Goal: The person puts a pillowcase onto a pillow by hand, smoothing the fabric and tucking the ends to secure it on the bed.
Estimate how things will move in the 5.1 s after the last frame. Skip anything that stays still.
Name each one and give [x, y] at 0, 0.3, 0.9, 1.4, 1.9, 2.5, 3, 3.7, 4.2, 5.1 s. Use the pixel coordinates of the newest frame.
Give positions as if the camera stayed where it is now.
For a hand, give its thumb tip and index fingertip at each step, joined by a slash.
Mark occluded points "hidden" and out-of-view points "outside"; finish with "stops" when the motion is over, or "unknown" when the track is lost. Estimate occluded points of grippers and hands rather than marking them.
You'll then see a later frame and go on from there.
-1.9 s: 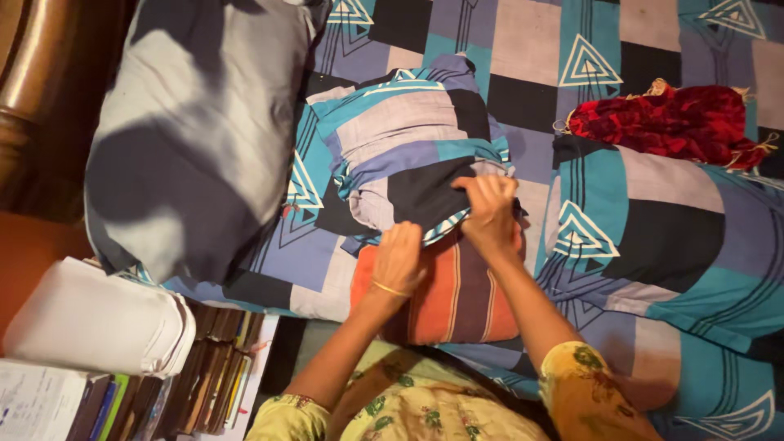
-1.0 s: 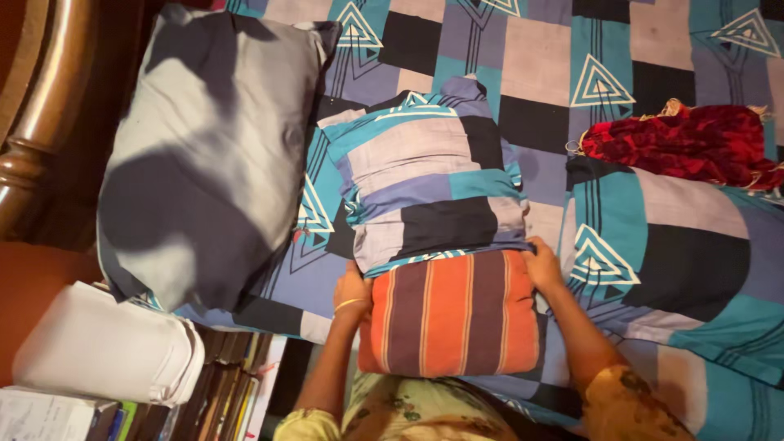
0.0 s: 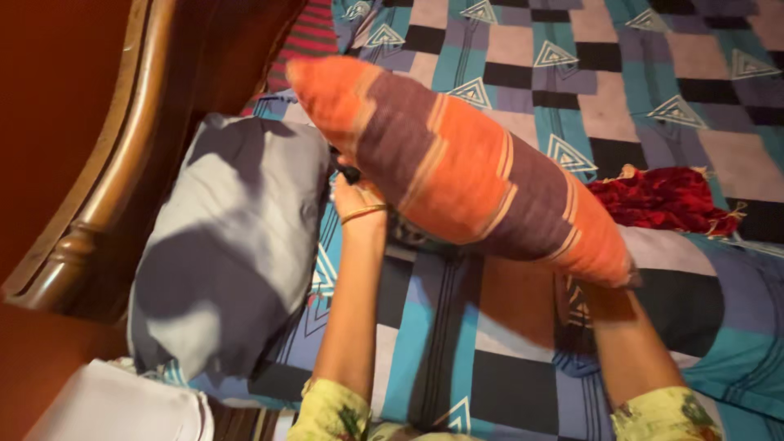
orange striped pillow: [459, 172] [493, 91] [438, 166] [435, 152] [425, 146] [428, 161] [429, 156] [458, 151] [519, 150] [521, 151]
blue patchwork pillowcase: [414, 235] [473, 290] [446, 284] [439, 262] [432, 251] [436, 270] [435, 260] [456, 248] [494, 271] [499, 278]
left hand: [347, 158]/[350, 141] [355, 134]/[360, 108] [406, 235]/[398, 202] [419, 172]/[416, 178] [400, 163]/[386, 165] [364, 210]/[367, 197] [356, 193]/[360, 193] [406, 166]/[416, 175] [455, 166]/[419, 159] [443, 257]/[414, 266]
right hand: [573, 162]/[560, 159] [570, 185]/[562, 182] [481, 224]/[485, 196] [478, 191]/[476, 195] [478, 177]/[482, 187] [513, 215]/[511, 211] [509, 180]/[507, 179] [514, 195]/[516, 194] [570, 219]/[581, 231] [552, 287]/[557, 306]

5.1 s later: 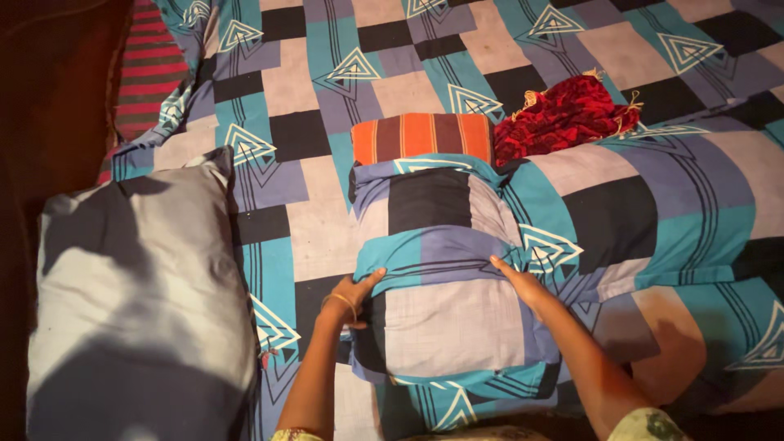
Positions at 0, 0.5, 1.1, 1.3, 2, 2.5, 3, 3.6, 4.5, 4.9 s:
orange striped pillow: [423, 137] [417, 152] [414, 150] [414, 134] [418, 117] [396, 103] [326, 195] [298, 182] [307, 181] [307, 178]
blue patchwork pillowcase: [443, 269] [439, 290] [429, 259] [428, 239] [432, 234] [437, 230] [376, 321] [346, 301] [342, 272] [344, 265]
left hand: [381, 271]/[358, 286] [271, 231]/[237, 255] [353, 197]/[341, 186] [353, 179]/[344, 175] [365, 205]/[357, 227] [358, 194]/[384, 201] [257, 258]/[259, 260] [279, 227]/[276, 219] [274, 226]/[274, 239] [260, 238]/[269, 234]
right hand: [494, 262]/[507, 274] [479, 224]/[501, 195] [483, 190]/[482, 182] [489, 158]/[489, 157] [483, 179]/[480, 187] [482, 168]/[469, 171] [230, 248]/[226, 243] [354, 206]/[349, 194] [380, 187]/[381, 192] [394, 172]/[385, 178]

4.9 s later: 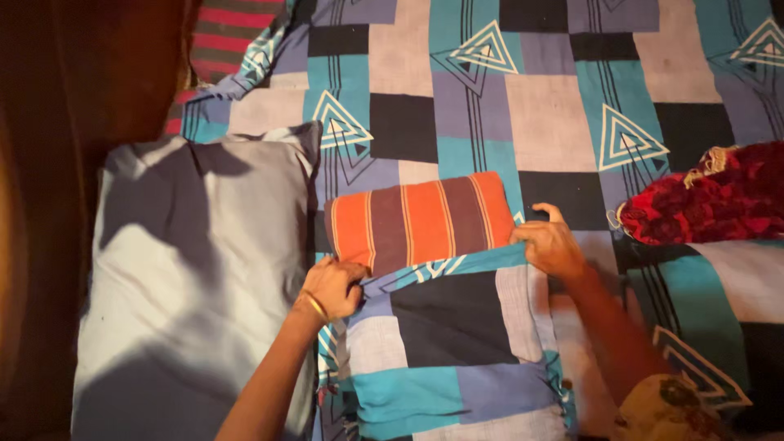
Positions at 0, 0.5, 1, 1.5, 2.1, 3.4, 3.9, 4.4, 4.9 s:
orange striped pillow: [420, 223] [415, 226] [413, 223] [441, 204] [445, 208] [439, 199] [441, 205] [441, 206] [449, 198]
blue patchwork pillowcase: [451, 349] [442, 351] [439, 344] [447, 320] [445, 324] [441, 312] [446, 320] [447, 322] [457, 315]
left hand: [356, 289]/[364, 281] [336, 314]/[352, 291] [335, 291]/[340, 284] [351, 225]/[354, 219] [347, 237]/[340, 247] [369, 207]/[368, 222] [353, 253]/[360, 250] [360, 253]/[362, 240] [364, 260]/[372, 243]
right hand: [528, 240]/[514, 243] [512, 259]/[507, 254] [510, 262]/[496, 250] [541, 235]/[534, 232] [546, 235]/[544, 241] [517, 205]/[520, 225] [525, 234]/[528, 244] [524, 257]/[523, 243] [507, 246]/[508, 234]

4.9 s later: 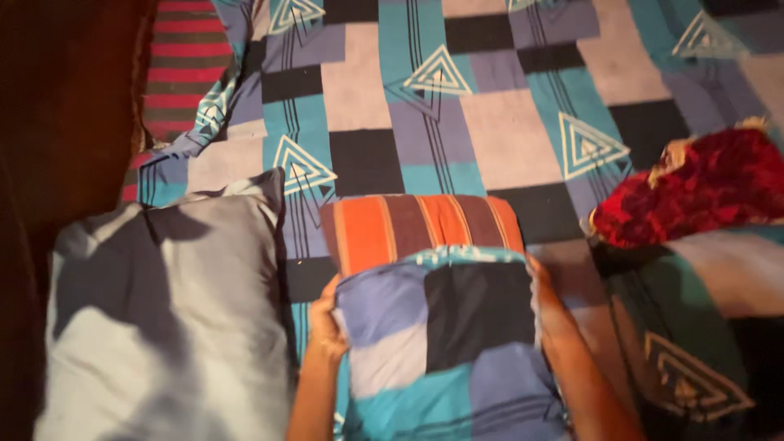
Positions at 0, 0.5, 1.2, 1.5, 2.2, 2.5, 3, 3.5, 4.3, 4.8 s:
orange striped pillow: [423, 227] [394, 300] [363, 312] [364, 363] [367, 385] [372, 400] [393, 407] outside outside outside
blue patchwork pillowcase: [443, 349] [471, 382] [430, 440] outside outside outside outside outside outside outside
left hand: [342, 300]/[349, 281] [331, 343]/[336, 344] [309, 279]/[315, 279] [312, 343]/[303, 320] [347, 350]/[351, 329] [351, 354]/[351, 342] [334, 332]/[327, 317] [346, 394]/[307, 379] outside outside
right hand: [487, 271]/[486, 258] [478, 271]/[472, 263] [413, 246]/[406, 233] [404, 278]/[398, 268] [381, 339]/[373, 326] [366, 357]/[361, 338] [350, 391]/[340, 358] [333, 408]/[326, 393] [362, 340]/[349, 322] outside

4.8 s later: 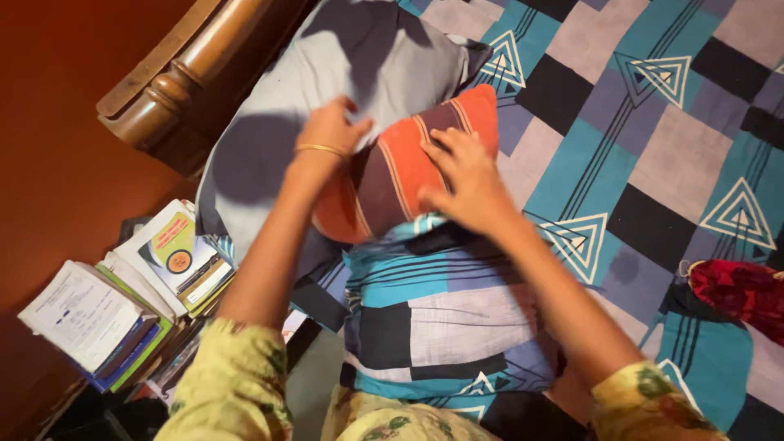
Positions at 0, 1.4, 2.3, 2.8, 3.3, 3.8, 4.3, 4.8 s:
orange striped pillow: [410, 169] [407, 90] [403, 89] [402, 86] [424, 106] [406, 78] [427, 86] [432, 83]
blue patchwork pillowcase: [443, 312] [428, 192] [433, 189] [430, 207] [427, 215] [425, 201] [432, 212] [430, 225]
left hand: [369, 125]/[354, 113] [366, 96]/[360, 94] [359, 125]/[359, 106] [350, 103]/[340, 88] [325, 133]/[334, 121] [355, 74]/[334, 82] [396, 85]/[388, 83] [380, 99]/[368, 126]
right hand: [427, 191]/[435, 144] [483, 92]/[494, 114] [487, 116]/[488, 109] [489, 116]/[492, 114] [503, 102]/[487, 95] [480, 86]/[481, 90] [478, 112]/[465, 124] [492, 116]/[489, 113]

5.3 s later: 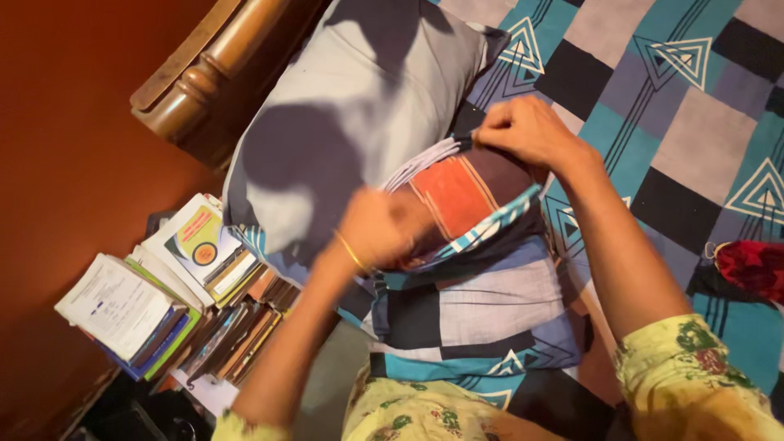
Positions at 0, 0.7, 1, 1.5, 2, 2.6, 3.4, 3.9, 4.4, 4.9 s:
orange striped pillow: [459, 198] [451, 226] [465, 214] [464, 200] [466, 187] [496, 196] [465, 114] outside outside [612, 1]
blue patchwork pillowcase: [472, 306] [472, 319] [479, 317] [482, 309] [479, 300] [479, 305] [472, 261] [531, 178] [541, 159] [489, 176]
left hand: [428, 218]/[418, 218] [424, 169]/[406, 168] [425, 169]/[427, 162] [437, 139]/[435, 106] [439, 125]/[437, 85] [421, 166]/[406, 151] [350, 119]/[351, 142] outside outside outside
right hand: [485, 132]/[481, 135] [457, 186]/[486, 170] [445, 143]/[443, 131] [453, 141]/[455, 122] [470, 103]/[470, 80] [566, 158]/[571, 152] [555, 125]/[550, 123] [758, 11]/[774, 8] outside [702, 22]/[723, 26]

